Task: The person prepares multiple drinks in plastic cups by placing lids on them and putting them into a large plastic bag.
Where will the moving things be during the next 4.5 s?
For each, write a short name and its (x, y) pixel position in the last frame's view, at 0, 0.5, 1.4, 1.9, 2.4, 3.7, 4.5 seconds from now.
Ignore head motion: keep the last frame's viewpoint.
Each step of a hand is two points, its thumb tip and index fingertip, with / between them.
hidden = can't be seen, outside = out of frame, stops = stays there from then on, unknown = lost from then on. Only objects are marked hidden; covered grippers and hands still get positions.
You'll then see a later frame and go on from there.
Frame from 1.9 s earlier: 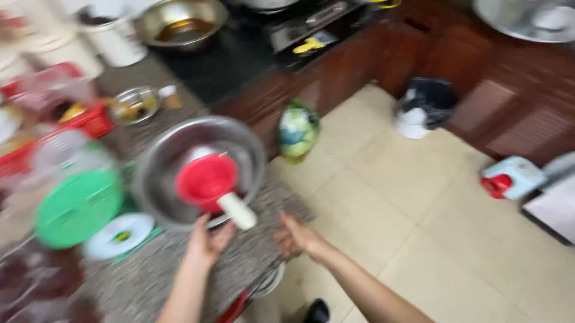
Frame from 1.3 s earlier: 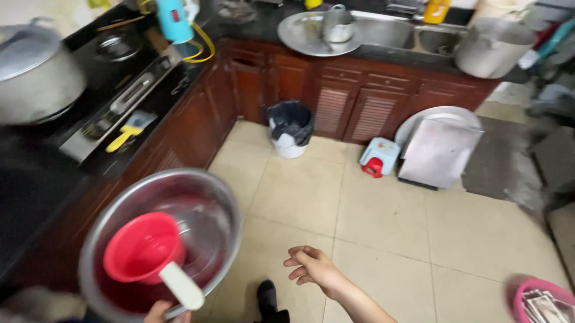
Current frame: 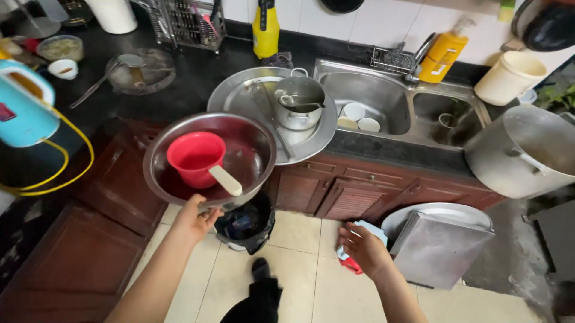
large steel bowl with red scoop: (210, 161) (224, 126) (213, 107) hidden hidden hidden hidden
left hand: (203, 200)/(210, 202) (211, 173)/(214, 176) (201, 307)/(203, 297) outside outside unknown
right hand: (357, 229)/(349, 226) (374, 211)/(365, 209) (207, 250)/(195, 265) outside outside outside unknown

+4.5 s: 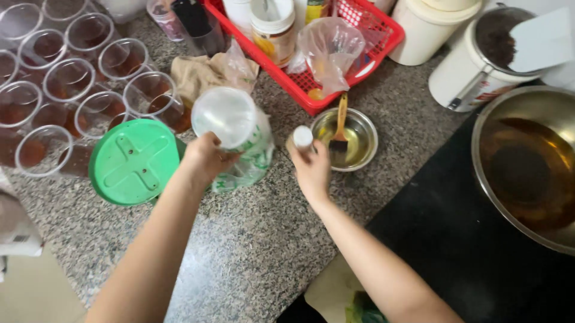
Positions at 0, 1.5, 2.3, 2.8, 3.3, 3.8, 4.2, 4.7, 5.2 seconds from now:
small spice bottle with white cap: (304, 142) (290, 105) stops
stack of plastic cups in green-printed sleeve: (234, 139) (221, 242) (127, 288) (176, 263) (197, 237) (201, 236) (200, 233) (204, 226) (213, 217)
green kitchen scale: (139, 163) (139, 163) (160, 146) (283, 227) (342, 211) (312, 154) (337, 143) (370, 130) (366, 130)
left hand: (218, 138)/(213, 140) (201, 254)/(197, 239) (101, 294)/(105, 276) (153, 283)/(168, 253) (179, 252)/(188, 240) (183, 252)/(191, 242) (183, 247)/(190, 243) (188, 241)/(196, 236) (163, 214)/(181, 218)
right hand: (292, 146)/(308, 138) (196, 245)/(201, 248) (191, 148)/(197, 125) (339, 218)/(336, 183) (399, 216)/(394, 179) (357, 154)/(354, 124) (382, 144)/(379, 116) (419, 130)/(416, 103) (320, 184)/(317, 178)

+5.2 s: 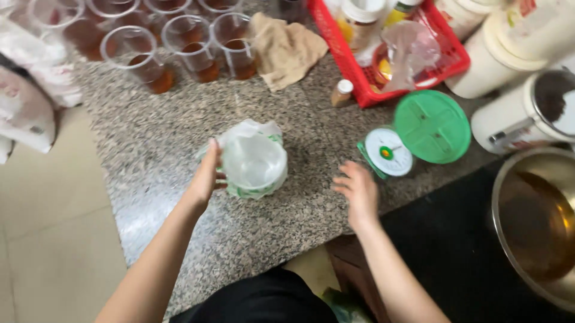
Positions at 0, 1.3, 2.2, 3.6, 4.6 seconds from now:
stack of plastic cups in green-printed sleeve: (252, 161) outside outside outside outside
left hand: (216, 141)/(219, 153) outside outside outside outside
right hand: (355, 168)/(352, 163) outside/(2, 148) outside outside outside

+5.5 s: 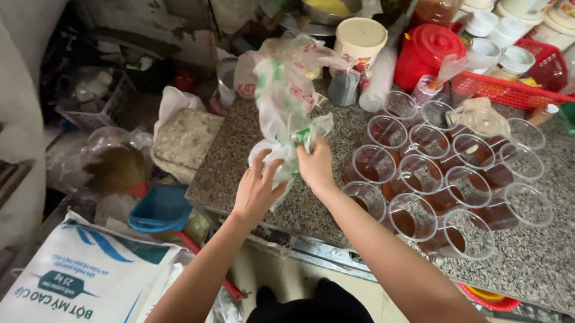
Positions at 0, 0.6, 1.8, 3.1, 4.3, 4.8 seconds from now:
stack of plastic cups in green-printed sleeve: (280, 148) (277, 175) (280, 177) (262, 166) stops
plastic bag with red print: (283, 76) (283, 76) (283, 76) (283, 76) hidden outside
left hand: (283, 181)/(281, 158) (288, 194)/(278, 184) (278, 203)/(278, 191) (241, 106)/(244, 97) unknown
right hand: (297, 147)/(307, 134) (289, 182)/(293, 187) (291, 185)/(283, 163) (306, 165)/(299, 157) (366, 221)/(359, 217) outside

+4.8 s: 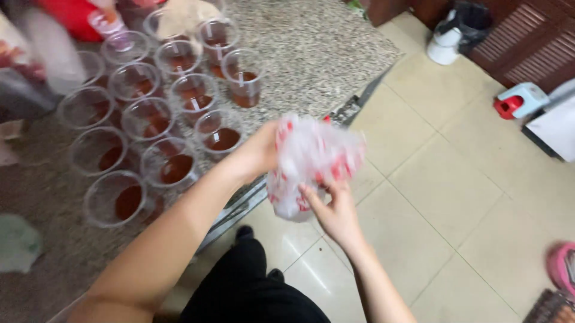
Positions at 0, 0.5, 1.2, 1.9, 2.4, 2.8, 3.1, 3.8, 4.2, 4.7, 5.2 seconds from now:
plastic bag with red print: (310, 161) (348, 53) (316, 17) outside (325, 25) (336, 15) (311, 36) (317, 29) (325, 8) (333, 18) outside
stack of clear plastic lids: hidden hidden (322, 49) hidden hidden hidden (324, 72) (329, 74) (326, 67) (332, 57) (331, 15)
left hand: (308, 160)/(308, 144) (335, 42)/(328, 19) (303, 31)/(295, 19) (332, 34)/(326, 34) (290, 52)/(286, 57) (323, 49)/(309, 41) (303, 68)/(289, 67) (307, 68)/(311, 75) (303, 44)/(298, 48) (306, 49)/(300, 51) (266, 5)/(254, 18)
right hand: (304, 199)/(312, 194) (347, 79)/(351, 86) (336, 23)/(334, 33) (327, 36)/(325, 38) (343, 9)/(342, 14) (341, 6)/outside (329, 47)/(319, 42) (334, 49)/(325, 57) (336, 31)/(324, 25) (340, 33)/(326, 31) outside/(333, 1)

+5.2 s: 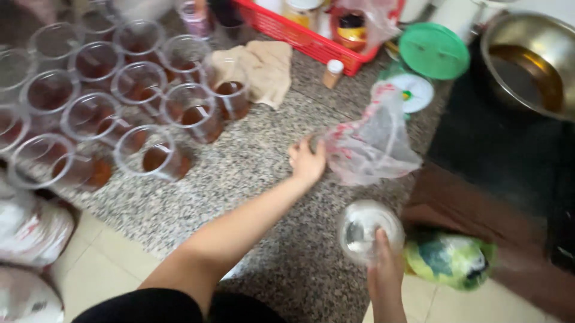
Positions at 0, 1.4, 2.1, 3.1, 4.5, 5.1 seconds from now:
plastic bag with red print: (373, 144) (385, 149) stops
stack of clear plastic lids: (369, 231) (118, 213) (137, 220) (133, 230) (203, 196) (180, 189)
single clear plastic lid: hidden hidden (114, 178) (148, 156) (313, 129) (313, 129)
plastic cup of brown tea: (153, 156) (153, 156) (153, 156) (164, 162) (320, 136) (320, 136)
left hand: (323, 146)/(312, 140) (79, 215)/(105, 202) (72, 215)/(110, 195) (67, 231)/(100, 214) (159, 189)/(180, 183) (150, 188)/(167, 171)
right hand: (381, 236)/(378, 229) (58, 251)/(96, 201) (115, 201)/(162, 147) (145, 167)/(159, 138) (220, 160)/(247, 126) (132, 209)/(178, 155)

